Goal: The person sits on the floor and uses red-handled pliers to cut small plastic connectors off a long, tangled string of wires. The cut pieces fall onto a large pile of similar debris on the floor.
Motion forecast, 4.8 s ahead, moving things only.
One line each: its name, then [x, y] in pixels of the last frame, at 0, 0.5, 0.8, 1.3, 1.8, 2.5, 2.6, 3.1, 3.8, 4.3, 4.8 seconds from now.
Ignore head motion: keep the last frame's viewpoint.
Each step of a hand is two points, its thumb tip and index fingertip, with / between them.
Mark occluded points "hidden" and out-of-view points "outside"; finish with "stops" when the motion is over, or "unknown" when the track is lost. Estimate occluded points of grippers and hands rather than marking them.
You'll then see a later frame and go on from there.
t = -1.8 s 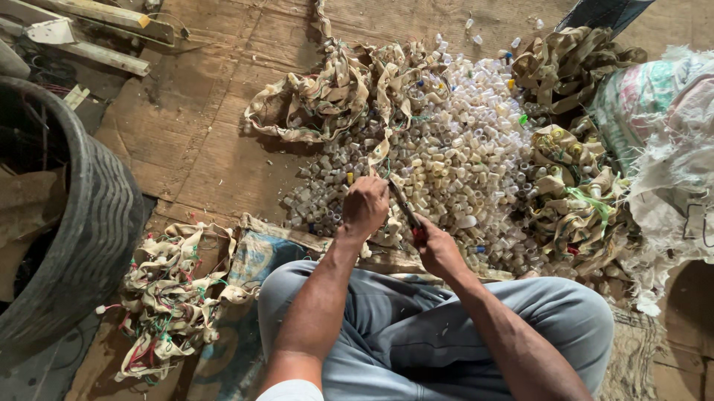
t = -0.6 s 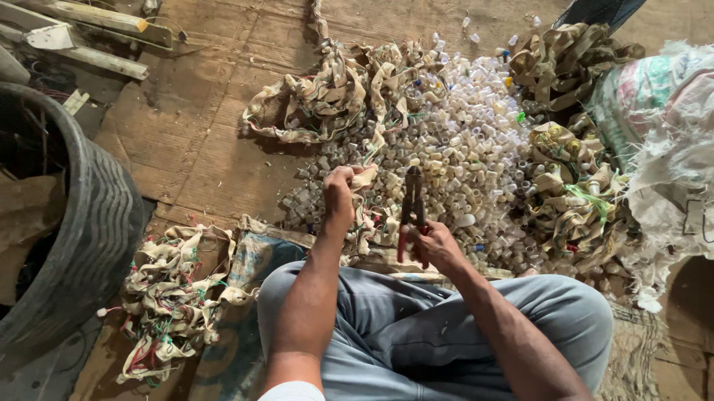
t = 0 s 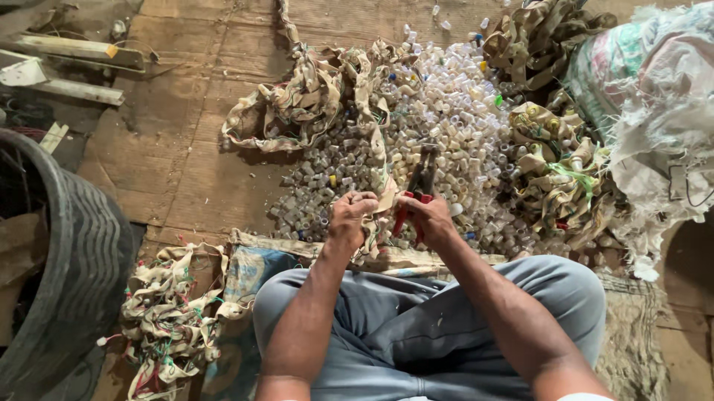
red-handled pliers: [419, 192] [416, 185] [433, 180] [415, 193] [389, 221] [392, 226] [391, 227] [402, 216] [404, 201] [409, 192] [413, 189]
long tangled beige string of wires: [380, 162] [379, 165] [365, 161] [355, 162] [348, 161] [350, 165] [349, 165] [352, 173] [362, 163] [371, 170] [367, 173]
left hand: [373, 204]/[372, 198] [392, 201]/[396, 194] [377, 200]/[376, 193] [374, 189]/[371, 189] [365, 183]/[361, 182] [359, 190]/[370, 186] [358, 191]/[370, 187] [345, 183]/[351, 178] [338, 181]/[341, 182] [367, 201]/[369, 200] [375, 216]/[372, 206]
right hand: [402, 198]/[401, 198] [400, 205]/[404, 195] [411, 198]/[420, 188] [409, 205]/[410, 193] [393, 241]/[394, 244] [396, 246]/[384, 233] [394, 246]/[384, 233] [391, 223]/[393, 237] [393, 208]/[391, 203] [391, 201]/[397, 199] [397, 209]/[401, 198]

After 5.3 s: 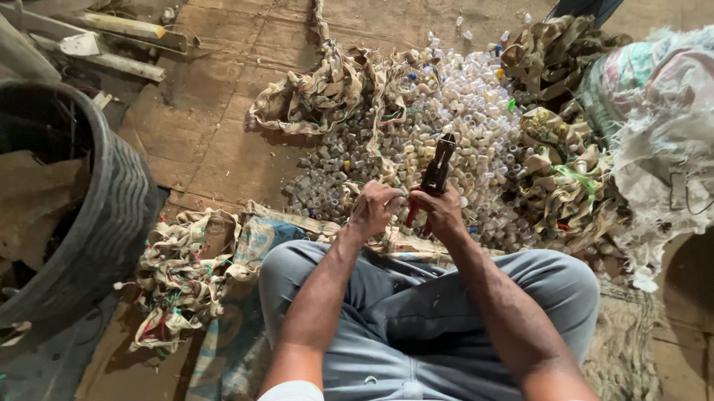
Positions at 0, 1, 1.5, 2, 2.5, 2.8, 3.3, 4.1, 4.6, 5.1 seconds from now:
red-handled pliers: [434, 182] [432, 196] [398, 211] [400, 211] [407, 207] [406, 208] [428, 179] [413, 178] [433, 159] [436, 158]
long tangled beige string of wires: [379, 159] [377, 155] [374, 152] [374, 152] [377, 154] [375, 156] [399, 159] [396, 140] [404, 142] [384, 145]
left hand: [403, 198]/[402, 195] [376, 176]/[374, 172] [376, 174]/[375, 169] [378, 179]/[378, 174] [363, 171]/[368, 172] [353, 169]/[361, 169] [417, 204]/[416, 201] [399, 167]/[401, 164] [403, 177]/[414, 172] [392, 171]/[388, 170]
right hand: [413, 192]/[414, 190] [424, 199]/[416, 197] [409, 241]/[406, 236] [405, 241]/[404, 235] [404, 218]/[408, 232] [405, 224]/[413, 228] [417, 186]/[418, 194] [403, 196]/[403, 193] [412, 177]/[420, 172] [415, 180]/[428, 167]

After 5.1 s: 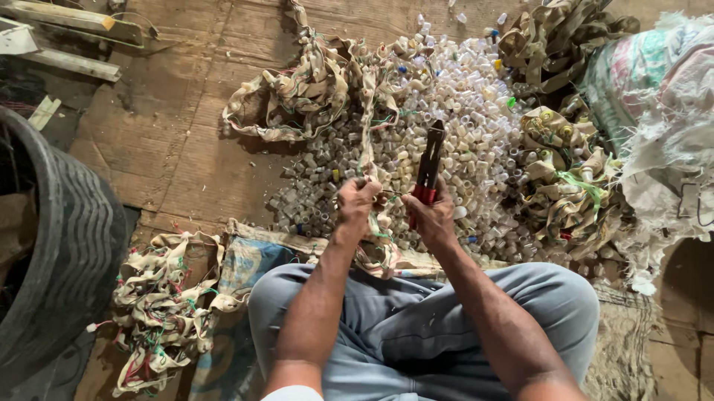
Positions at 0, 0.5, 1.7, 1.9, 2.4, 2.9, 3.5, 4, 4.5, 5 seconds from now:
red-handled pliers: [427, 173] [425, 180] [395, 211] [396, 212] [398, 214] [422, 209] [327, 327] [322, 339] [319, 331] [413, 201]
long tangled beige string of wires: [368, 156] [374, 156] [363, 150] [362, 151] [361, 152] [361, 150] [343, 141] [346, 143] [347, 145] [353, 148]
left hand: [378, 185]/[373, 183] [390, 191]/[392, 186] [364, 187]/[371, 176] [364, 187]/[373, 183] [366, 186]/[376, 182] [363, 179]/[366, 175] [335, 161]/[334, 157] [339, 168]/[339, 164] [339, 170]/[338, 166] [349, 177]/[349, 173]
right hand: [405, 198]/[418, 182] [414, 192]/[417, 184] [406, 237]/[404, 217] [404, 240]/[401, 219] [395, 244]/[410, 251] [412, 225]/[415, 233] [346, 339]/[349, 327] [353, 342]/[348, 331] [351, 335]/[351, 327] [405, 209]/[410, 220]

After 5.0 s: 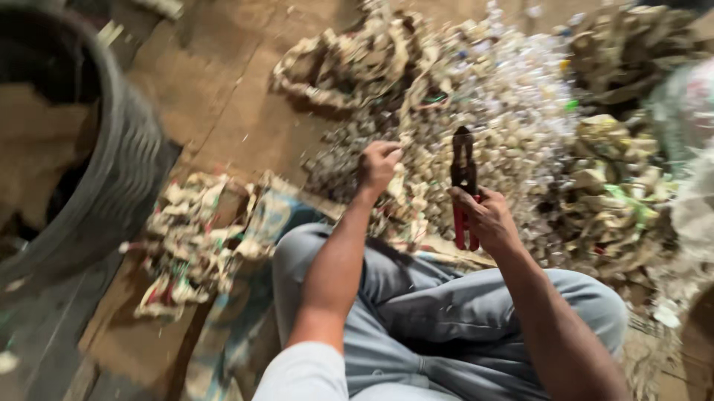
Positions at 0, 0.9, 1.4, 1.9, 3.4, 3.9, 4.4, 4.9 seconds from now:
red-handled pliers: [464, 185] [475, 150] [462, 145] [478, 150] [440, 189] [441, 187] [443, 182] [446, 179]
long tangled beige string of wires: [406, 125] [437, 132] [436, 126] [416, 125] [420, 122] stops
left hand: [397, 152]/[396, 149] [420, 171]/[429, 157] [435, 174]/[441, 155] [438, 163]/[446, 149] [422, 148]/[422, 146] [425, 152]/[423, 156] [421, 148]/[424, 154] [420, 148]/[423, 155]
right hand: [455, 190]/[456, 203] [450, 160]/[459, 145] [445, 165]/[451, 164] [462, 158]/[466, 154] [442, 201]/[438, 206] [446, 205]/[437, 197] [433, 194]/[436, 205] [449, 193]/[447, 197]

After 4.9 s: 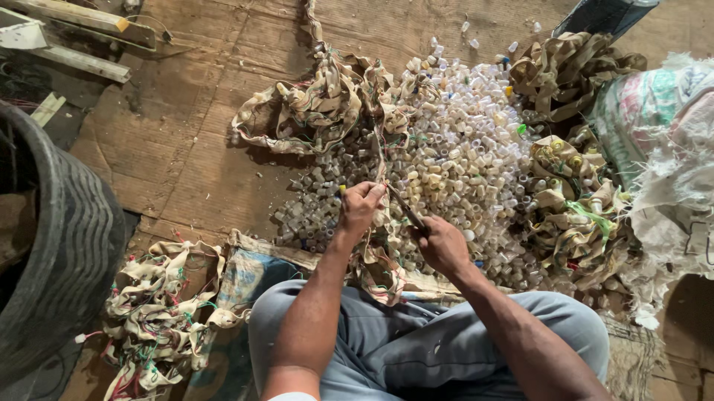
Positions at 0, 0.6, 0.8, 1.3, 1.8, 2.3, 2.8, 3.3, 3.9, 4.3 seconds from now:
red-handled pliers: [411, 216] [406, 232] [406, 229] [407, 227] [405, 227] [406, 225] [406, 237] [407, 240] [426, 223] [422, 225]
left hand: [380, 188]/[385, 195] [378, 188]/[381, 194] [378, 188]/[381, 197] [378, 188]/[384, 198] [379, 191]/[382, 202] [379, 194]/[375, 211] [382, 201]/[379, 216] [383, 200]/[377, 216] [368, 188]/[377, 199] [369, 197]/[368, 206]
right hand: [415, 231]/[415, 234] [402, 238]/[409, 248] [405, 241]/[412, 251] [411, 241]/[405, 242] [416, 245]/[410, 242] [411, 242]/[411, 235] [413, 255]/[419, 253] [400, 259]/[407, 258] [418, 229]/[423, 241] [414, 232]/[417, 242]

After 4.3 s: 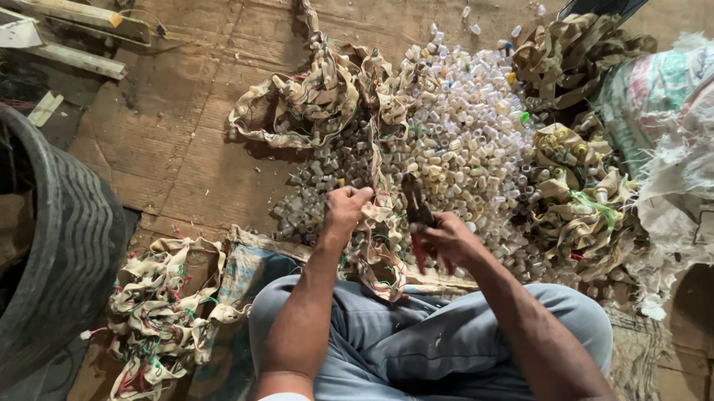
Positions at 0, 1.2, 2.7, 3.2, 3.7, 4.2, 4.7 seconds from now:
red-handled pliers: [421, 218] [416, 187] [422, 182] [434, 183] [437, 185] [412, 202] [401, 220]
long tangled beige string of wires: [377, 173] [392, 177] [391, 173] [390, 174] [390, 167] [359, 159] [359, 159]
left hand: [367, 191]/[367, 200] [421, 251]/[421, 249] [400, 202]/[388, 193] [404, 202]/[389, 180] [405, 200]/[403, 197] [375, 184]/[372, 183] [369, 185]/[369, 191]
right hand: [413, 226]/[417, 236] [401, 213]/[409, 204] [407, 208]/[416, 194] [415, 201]/[425, 187] [418, 195]/[428, 188] [420, 226]/[415, 209] [409, 243]/[416, 239]

